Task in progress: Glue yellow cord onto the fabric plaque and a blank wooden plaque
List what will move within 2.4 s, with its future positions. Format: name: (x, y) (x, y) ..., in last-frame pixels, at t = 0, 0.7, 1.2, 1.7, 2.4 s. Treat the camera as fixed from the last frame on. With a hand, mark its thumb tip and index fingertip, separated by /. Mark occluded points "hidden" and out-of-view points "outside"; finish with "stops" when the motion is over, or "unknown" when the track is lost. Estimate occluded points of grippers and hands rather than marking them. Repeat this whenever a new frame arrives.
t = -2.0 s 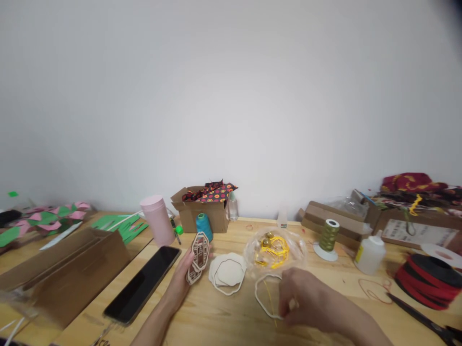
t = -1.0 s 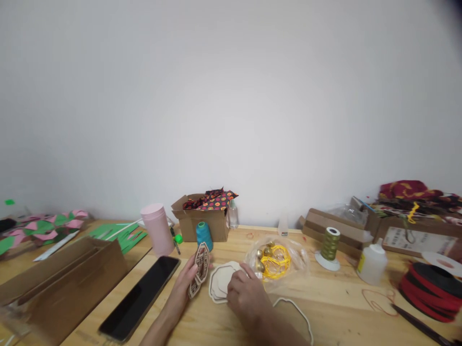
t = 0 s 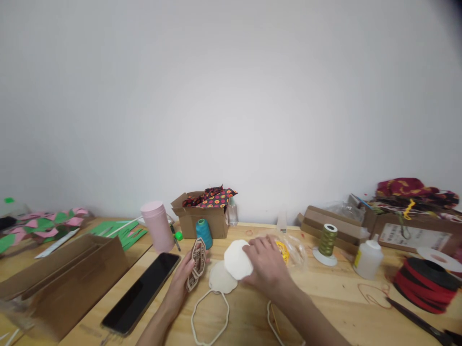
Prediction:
stack of wooden lattice frames: (197, 264) (205, 272) (208, 275) (199, 270) (198, 268)
single wooden lattice frame: hidden hidden hidden (209, 266) (216, 275)
blank wooden plaque: (239, 259) (283, 311) stops
left hand: (193, 258)/(199, 244) (193, 278)/(205, 258) (196, 280)/(207, 258) (198, 271)/(205, 249) (200, 270)/(203, 248)
right hand: (245, 287)/(244, 254) (196, 303)/(206, 247) (198, 298)/(213, 250) (207, 291)/(221, 248) (205, 297)/(219, 248)

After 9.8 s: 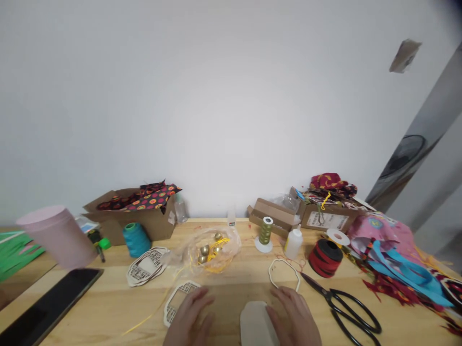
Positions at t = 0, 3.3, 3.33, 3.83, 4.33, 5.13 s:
blank wooden plaque: (258, 324) (287, 328) stops
spool of yellow cord: hidden (422, 252) (426, 253) (410, 307) (330, 309) (328, 310)
piece of yellow cord: hidden hidden hidden (318, 322) outside (275, 342)
left hand: (206, 309)/(212, 296) (271, 286)/(269, 267) (291, 289)/(283, 262) (311, 315)/(307, 338) outside (280, 333)/outside
right hand: (269, 308)/(268, 292) (429, 235)/(413, 223) (430, 237)/(411, 224) (404, 290)/(394, 266) (320, 302)/(316, 284) (358, 320)/(351, 307)

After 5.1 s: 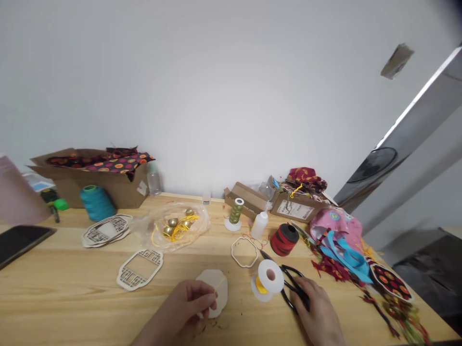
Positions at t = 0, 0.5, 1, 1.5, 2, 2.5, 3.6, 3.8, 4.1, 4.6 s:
piece of yellow cord: (217, 301) (228, 305) (224, 299) (222, 301) (234, 288) (236, 279) stops
left hand: (222, 293)/(214, 306) (227, 302)/(227, 311) (228, 304)/(220, 322) (224, 308)/(217, 326) (236, 291)/(235, 310) (237, 283)/(233, 299) (235, 278)/(241, 275) (235, 279)/(240, 277) (240, 279)/(241, 288) (240, 278)/(237, 286)

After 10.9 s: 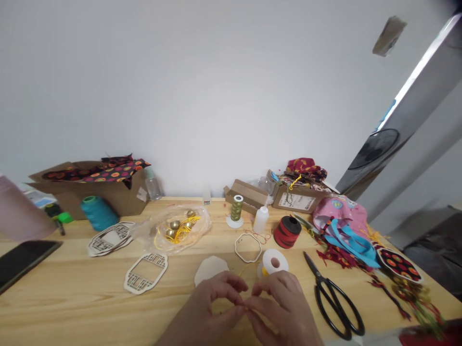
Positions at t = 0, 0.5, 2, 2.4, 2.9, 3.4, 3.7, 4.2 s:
piece of yellow cord: (244, 303) (237, 301) (207, 299) (210, 296) (234, 278) (239, 278) (240, 278) (241, 274)
left hand: (246, 305)/(246, 311) (235, 306)/(241, 303) (200, 295)/(204, 300) (195, 289)/(197, 289) (234, 276)/(237, 274) (240, 278)/(245, 276) (242, 275)/(246, 280) (244, 275)/(247, 278)
right hand: (255, 300)/(245, 302) (248, 299)/(242, 303) (211, 311)/(207, 310) (229, 293)/(225, 296) (236, 281)/(233, 288) (239, 283)/(235, 290) (242, 282)/(238, 288) (244, 277)/(235, 274)

